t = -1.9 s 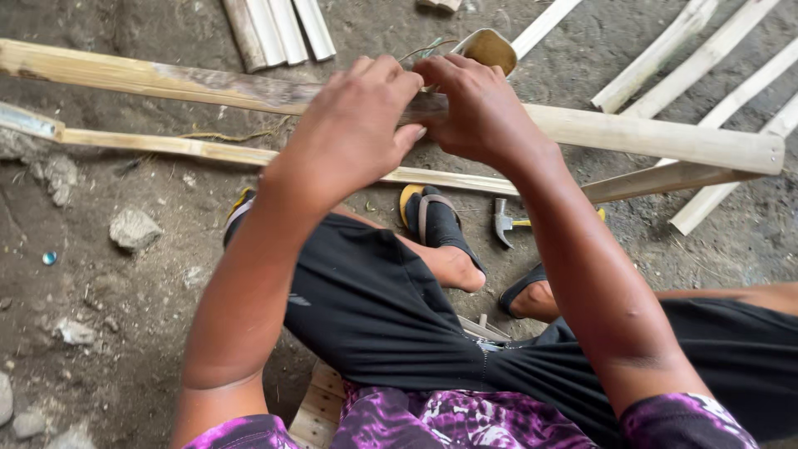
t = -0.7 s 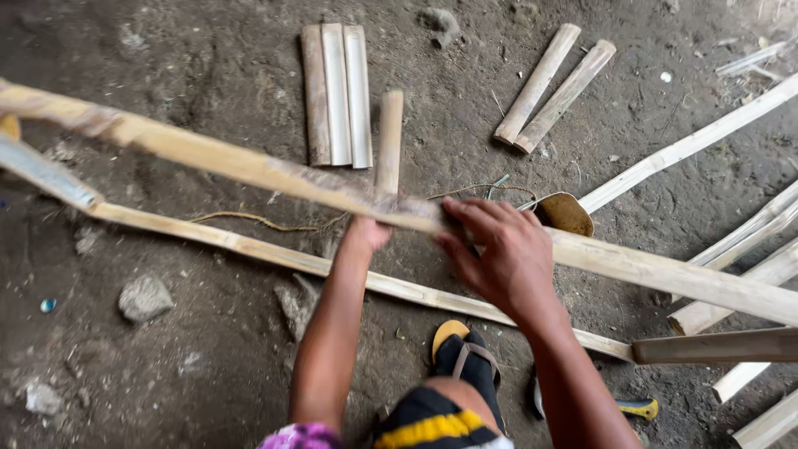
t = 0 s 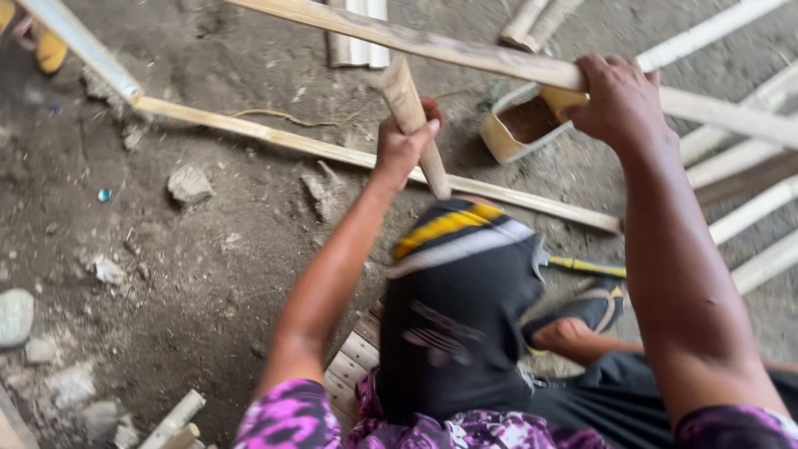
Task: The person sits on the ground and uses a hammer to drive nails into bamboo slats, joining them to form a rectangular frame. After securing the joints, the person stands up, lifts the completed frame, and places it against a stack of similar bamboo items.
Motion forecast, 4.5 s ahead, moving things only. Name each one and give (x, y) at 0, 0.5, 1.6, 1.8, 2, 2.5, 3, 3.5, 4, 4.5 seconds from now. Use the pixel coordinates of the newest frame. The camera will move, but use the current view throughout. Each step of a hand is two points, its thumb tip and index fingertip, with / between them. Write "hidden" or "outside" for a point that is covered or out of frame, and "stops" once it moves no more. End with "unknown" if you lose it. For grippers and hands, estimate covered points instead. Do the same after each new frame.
rectangular bamboo frame: (493, 60) (477, 58) (510, 111) (512, 115) (519, 115) (529, 110) (516, 102) (509, 112) (501, 121) (513, 118)
short bamboo slat: (415, 127) (538, 115) (558, 154) (559, 160) (563, 160) (577, 160) (577, 150) (577, 164) (534, 165) (555, 179)
left hand: (438, 126)/(437, 110) (558, 132)/(571, 114) (559, 166)/(569, 155) (565, 170)/(571, 160) (570, 173)/(572, 165) (583, 177)/(593, 155) (579, 168)/(582, 154) (582, 176)/(587, 155) (552, 161)/(546, 160) (590, 166)/(589, 119)
right hand: (567, 113)/(581, 71) (627, 124)/(643, 85) (675, 182)/(689, 148) (670, 188)/(689, 151) (632, 181)/(662, 136) (615, 167)/(636, 123) (610, 157)/(633, 116) (636, 151)/(632, 121) (640, 167)/(634, 131) (617, 173)/(637, 130)

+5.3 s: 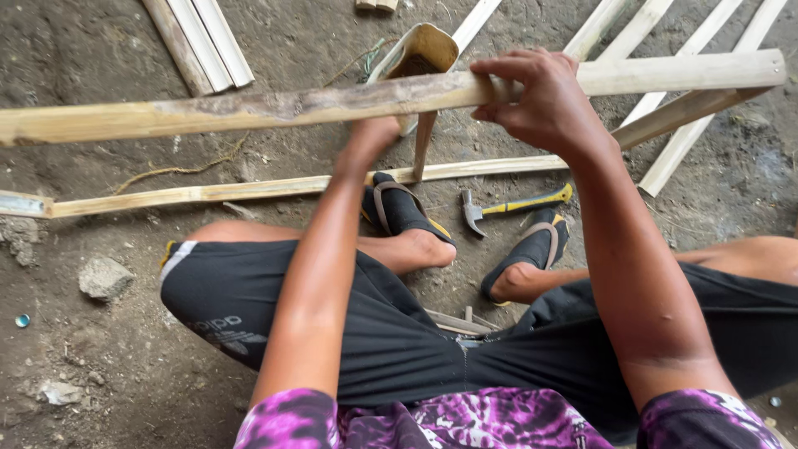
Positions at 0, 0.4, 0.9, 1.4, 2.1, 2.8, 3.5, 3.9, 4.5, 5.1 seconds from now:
rectangular bamboo frame: (343, 104) (346, 101) (342, 99) (349, 100) (335, 98) (316, 99) (317, 103) stops
claw hammer with yellow and black handle: (514, 206) (514, 206) (514, 206) (514, 206) (514, 206) (517, 209) (527, 179) (513, 114) (671, 70) (527, 113)
small metal nail: hidden hidden hidden hidden (426, 102) (415, 63) (433, 72) (435, 71) (436, 77) (433, 88)
left hand: (399, 111)/(404, 106) (401, 123)/(402, 113) (409, 127)/(399, 127) (402, 132)/(396, 125) (426, 105)/(434, 100) (425, 61)/(423, 58) (438, 75)/(437, 67) (439, 86)/(437, 81) (438, 82)/(441, 77) (438, 132)/(420, 93)
right hand: (473, 120)/(469, 71) (474, 112)/(473, 64) (474, 108)/(472, 61) (472, 105)/(471, 60) (482, 89)/(484, 58) (501, 220)/(499, 210) (554, 231)/(555, 220) (547, 181)/(543, 187) (607, 148)/(582, 154) (551, 170)/(563, 187)

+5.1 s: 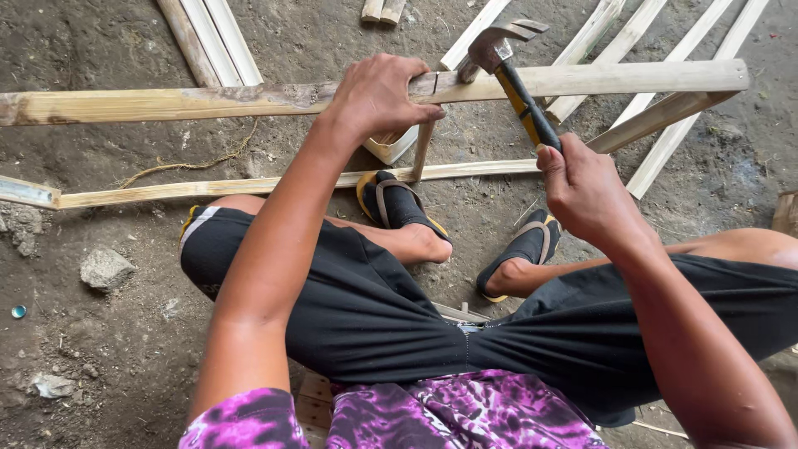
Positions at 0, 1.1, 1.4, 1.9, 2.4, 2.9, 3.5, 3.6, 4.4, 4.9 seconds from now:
rectangular bamboo frame: (330, 97) (323, 97) (322, 93) (322, 91) (322, 95) (323, 97) (324, 95) (324, 95) (356, 86) (356, 86)
claw hammer with yellow and black handle: (521, 100) (518, 97) (586, 36) (744, 41) (635, 99) (506, 102) (635, 54) (496, 111) (490, 93) (494, 112)
left hand: (439, 122)/(423, 88) (438, 127)/(390, 95) (439, 122)/(390, 98) (437, 121)/(389, 97) (439, 121)/(390, 93) (444, 119)/(395, 89) (444, 121)/(392, 93) (443, 123)/(392, 93) (399, 149)/(394, 150) (384, 132)/(383, 134)
right hand: (542, 151)/(554, 169) (542, 150)/(552, 170) (621, 134)/(596, 151) (649, 97)/(605, 134) (578, 124)/(576, 151) (554, 137)/(560, 163) (580, 139)/(569, 161) (549, 143)/(555, 162) (505, 136)/(517, 148) (503, 146)/(508, 156)

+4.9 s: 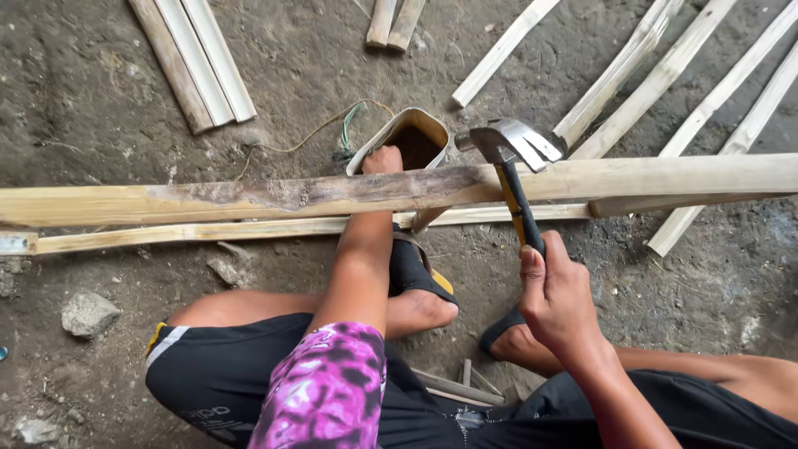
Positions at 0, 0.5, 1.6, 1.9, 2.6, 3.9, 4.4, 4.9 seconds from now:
rectangular bamboo frame: (362, 193) (362, 193) (326, 207) (322, 204) (323, 214) (306, 201) (312, 197) (302, 200)
claw hammer with yellow and black handle: (516, 200) (515, 195) (552, 240) (630, 289) (557, 248) outside (710, 303) (521, 225)
small metal nail: hidden hidden (444, 160) (446, 159) (455, 174) (450, 188) stops
left hand: (388, 160)/(387, 161) (395, 144)/(384, 139) (449, 168)/(448, 160) (448, 166)/(452, 160) (455, 187)/(449, 160) (380, 195)/(385, 192) (385, 195)/(387, 201) (380, 191)/(381, 199)
right hand: (525, 248)/(530, 256) (526, 235)/(534, 243) (567, 268)/(555, 283) (622, 314)/(592, 312) (601, 276)/(604, 296) (739, 295)/(685, 303) (598, 277)/(592, 301) (594, 263)/(601, 286)

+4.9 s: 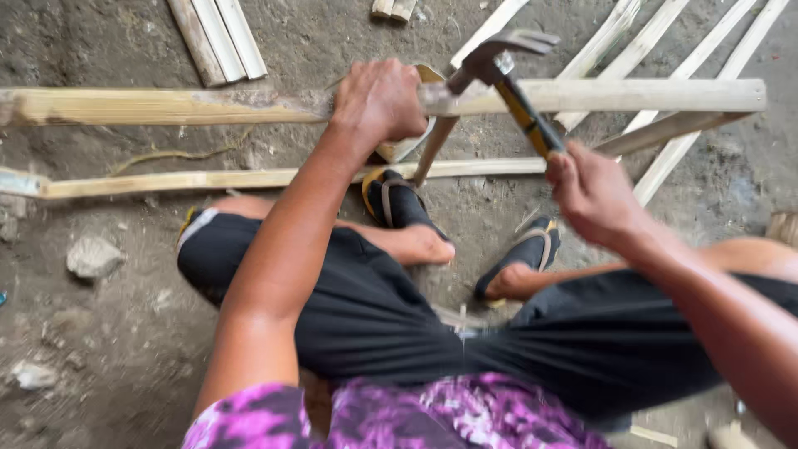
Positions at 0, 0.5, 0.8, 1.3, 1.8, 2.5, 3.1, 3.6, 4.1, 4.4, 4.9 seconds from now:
rectangular bamboo frame: (327, 105) (332, 96) (335, 103) (334, 102) (374, 82) (470, 76) (525, 73) (571, 75) (591, 81) (570, 66) outside
short bamboo slat: (434, 147) (434, 147) (434, 147) (434, 147) (434, 147) (511, 132) (577, 123) (620, 140) (609, 61) stops
claw hammer with yellow and black handle: (521, 106) (559, 92) (628, 122) (535, 99) (503, 201) (529, 203) stops
left hand: (395, 105)/(395, 113) (399, 98)/(398, 105) (402, 105)/(400, 103) (400, 104)/(397, 108) (342, 93)/(339, 87) (392, 77)/(398, 71) (405, 88)/(412, 70) (434, 84)/(434, 79) (417, 105)/(403, 61) (403, 78)/(409, 54) outside
right hand: (583, 151)/(589, 176) (580, 126)/(579, 161) (559, 139)/(568, 159) (577, 142)/(582, 170) (527, 217)/(538, 213) (535, 89)/(534, 95) (625, 92)/(626, 79) (673, 104)/(757, 72) (491, 107)/(508, 36) (470, 107)/(478, 38) (453, 181)/(458, 159)

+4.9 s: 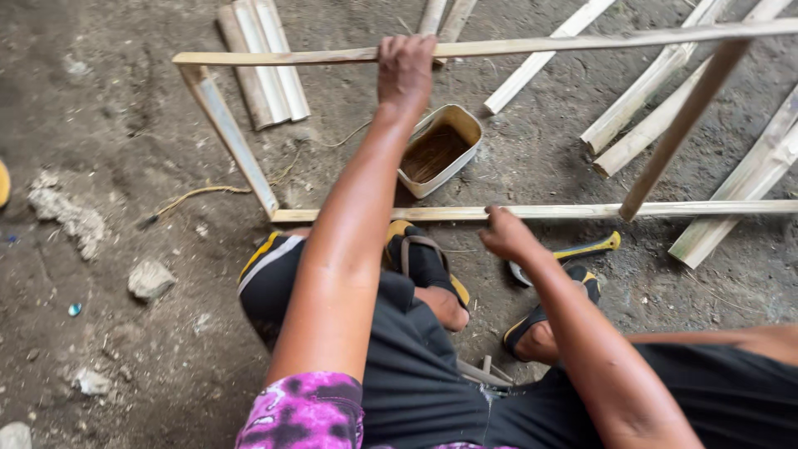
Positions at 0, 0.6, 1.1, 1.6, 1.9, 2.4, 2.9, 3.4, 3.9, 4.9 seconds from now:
rectangular bamboo frame: (586, 42) (527, 52) hidden hidden hidden hidden hidden hidden hidden hidden
left hand: (424, 46)/(432, 37) (437, 81)/(434, 80) unknown
right hand: (480, 228)/(486, 206) (508, 117)/(502, 110) unknown

